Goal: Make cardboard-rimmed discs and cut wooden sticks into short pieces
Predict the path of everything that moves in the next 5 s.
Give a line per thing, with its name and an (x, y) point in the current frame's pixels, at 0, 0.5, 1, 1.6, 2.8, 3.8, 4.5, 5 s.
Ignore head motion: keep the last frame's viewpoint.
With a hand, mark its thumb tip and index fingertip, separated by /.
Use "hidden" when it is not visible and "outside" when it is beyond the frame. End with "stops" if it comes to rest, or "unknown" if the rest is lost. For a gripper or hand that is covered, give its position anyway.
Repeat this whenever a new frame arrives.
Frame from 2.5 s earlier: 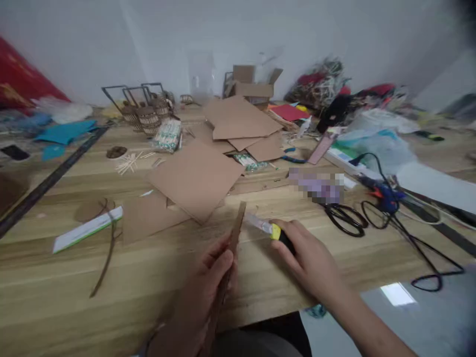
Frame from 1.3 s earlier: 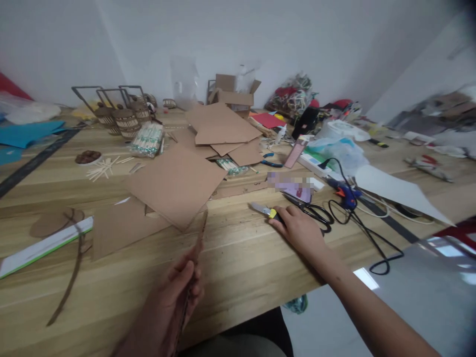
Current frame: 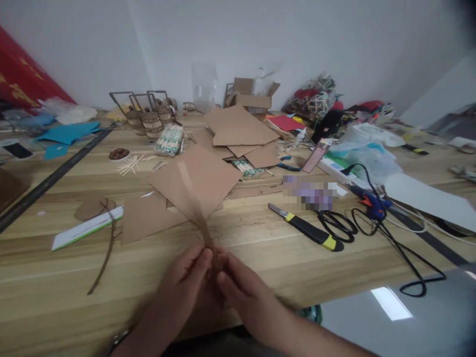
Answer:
corrugated cardboard strip: (201, 220) (143, 224) (204, 235) (239, 178) (204, 185) (218, 189) (220, 197) (219, 204)
left hand: (214, 250)/(216, 259) (159, 229)/(158, 236) (208, 230)/(209, 238) (231, 218)/(227, 225) (222, 218)/(219, 222) (224, 218)/(221, 232) (220, 228)/(226, 233) (219, 229)/(226, 233)
right hand: (218, 271)/(208, 280) (189, 282)/(187, 247) (256, 211)/(255, 221) (234, 203)/(229, 216) (227, 221)/(220, 221) (230, 222)/(226, 226) (229, 223)/(223, 227) (233, 224)/(228, 227)

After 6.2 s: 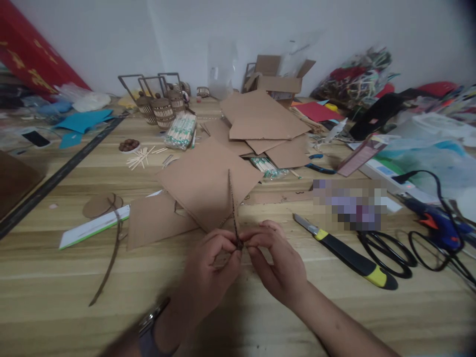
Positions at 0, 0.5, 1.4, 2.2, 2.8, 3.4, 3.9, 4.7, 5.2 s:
corrugated cardboard strip: (236, 219) (236, 222) (240, 225) (238, 225) (232, 224) (235, 226) (239, 232) (235, 230) (233, 232)
left hand: (235, 251)/(237, 261) (245, 248)/(243, 236) (243, 243)/(249, 241) (243, 241)/(255, 239) (241, 238)/(251, 238) (242, 237)/(251, 236) (245, 245)/(255, 244) (241, 240)/(252, 239) (244, 239)/(252, 237)
right hand: (253, 244)/(248, 250) (253, 244)/(246, 249) (254, 235)/(251, 241) (252, 239)/(245, 240) (245, 243)/(237, 246) (243, 244)/(238, 243) (253, 240)/(244, 241) (245, 245)/(237, 248) (249, 242)/(241, 243)

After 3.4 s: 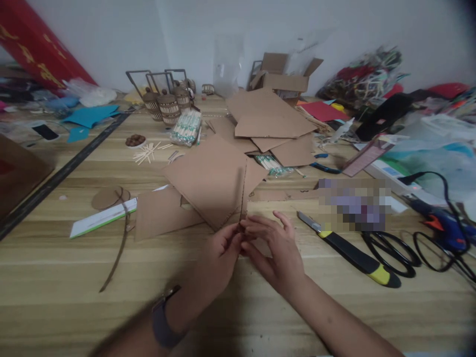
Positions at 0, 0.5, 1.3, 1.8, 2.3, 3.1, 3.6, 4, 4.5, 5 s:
corrugated cardboard strip: (241, 220) (245, 226) (240, 225) (239, 226) (244, 232) (244, 234) (242, 236) (241, 235) (247, 240) (240, 251)
thin brown paper strip: hidden hidden hidden (265, 233) (276, 231) (280, 233) (280, 235) (286, 231) (291, 226) (262, 214)
left hand: (248, 231)/(256, 230) (250, 238)/(260, 239) (247, 233)/(257, 234) (250, 232)/(257, 232) (250, 236)/(259, 240) (254, 238)/(261, 239) (253, 238)/(260, 240) (252, 234)/(258, 235) (251, 240)/(255, 255) (251, 233)/(251, 246)
right hand: (249, 237)/(244, 236) (259, 234)/(251, 235) (251, 239)/(243, 241) (255, 236)/(247, 237) (257, 232)/(250, 232) (261, 232)/(252, 233) (258, 236)/(248, 237) (254, 237)/(247, 237) (260, 236)/(252, 239) (259, 229)/(255, 229)

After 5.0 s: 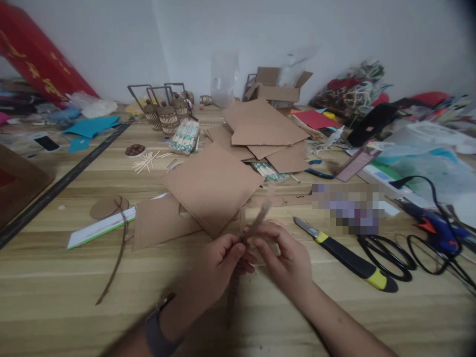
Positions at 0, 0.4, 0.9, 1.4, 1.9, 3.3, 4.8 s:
corrugated cardboard strip: (238, 258) (234, 260) (241, 247) (241, 249) (240, 253) (243, 252) (245, 245)
thin brown paper strip: (258, 220) (252, 215) (257, 219) (259, 216) (259, 219) (261, 222) (272, 227)
left hand: (248, 240)/(248, 253) (245, 237)/(243, 253) (248, 248)/(250, 251) (247, 251)/(249, 260) (246, 248)/(248, 253) (243, 254)/(243, 258) (244, 251)/(245, 260)
right hand: (256, 236)/(252, 235) (253, 242)/(245, 240) (252, 245)/(243, 242) (249, 245)/(244, 248) (252, 241)/(249, 245) (252, 244)/(253, 251) (253, 239)/(250, 245)

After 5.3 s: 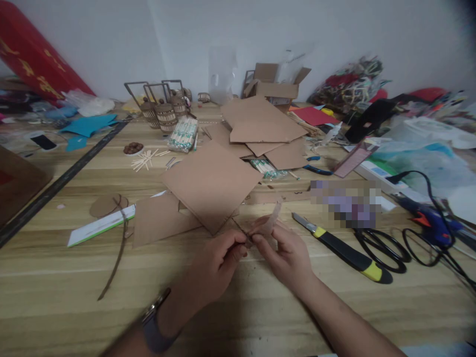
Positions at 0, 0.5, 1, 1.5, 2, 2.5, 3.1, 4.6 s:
corrugated cardboard strip: (245, 240) (241, 244) (240, 240) (242, 238) (241, 241) (242, 240) (240, 240) (233, 266)
thin brown paper strip: (271, 221) (280, 220) (269, 220) (287, 231) (284, 226) (280, 224) (267, 221) (263, 220)
left hand: (246, 246)/(248, 253) (244, 246)/(246, 261) (242, 246)/(244, 258) (241, 243)/(249, 245) (246, 242)/(252, 238) (246, 244)/(254, 252) (243, 238)/(251, 244) (244, 240)/(249, 238)
right hand: (254, 233)/(250, 239) (253, 240)/(244, 244) (247, 238)/(241, 240) (253, 242)/(242, 241) (253, 240)/(246, 243) (256, 237)/(248, 241) (248, 240)/(240, 238) (250, 243)/(235, 240)

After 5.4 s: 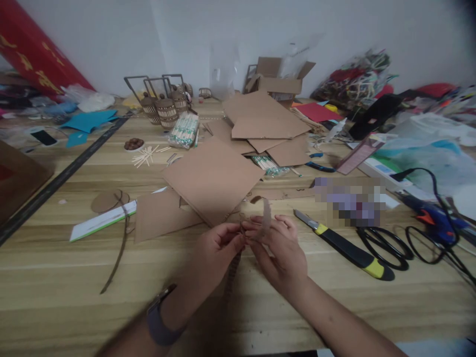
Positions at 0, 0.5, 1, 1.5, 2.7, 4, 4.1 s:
corrugated cardboard strip: (235, 262) (237, 254) (233, 262) (242, 242) (218, 270) (124, 207) (127, 203)
thin brown paper strip: (267, 211) (274, 210) (270, 209) (278, 210) (244, 210) (275, 202) (276, 204)
left hand: (248, 234)/(251, 229) (244, 238)/(251, 235) (246, 234)/(249, 230) (247, 239)/(249, 235) (237, 217)/(232, 225) (109, 228)/(109, 230) (108, 224)/(110, 226)
right hand: (254, 237)/(244, 239) (258, 231)/(247, 235) (250, 236)/(242, 234) (256, 232)/(249, 232) (249, 221)/(250, 224) (287, 224)/(282, 221) (288, 224)/(283, 222)

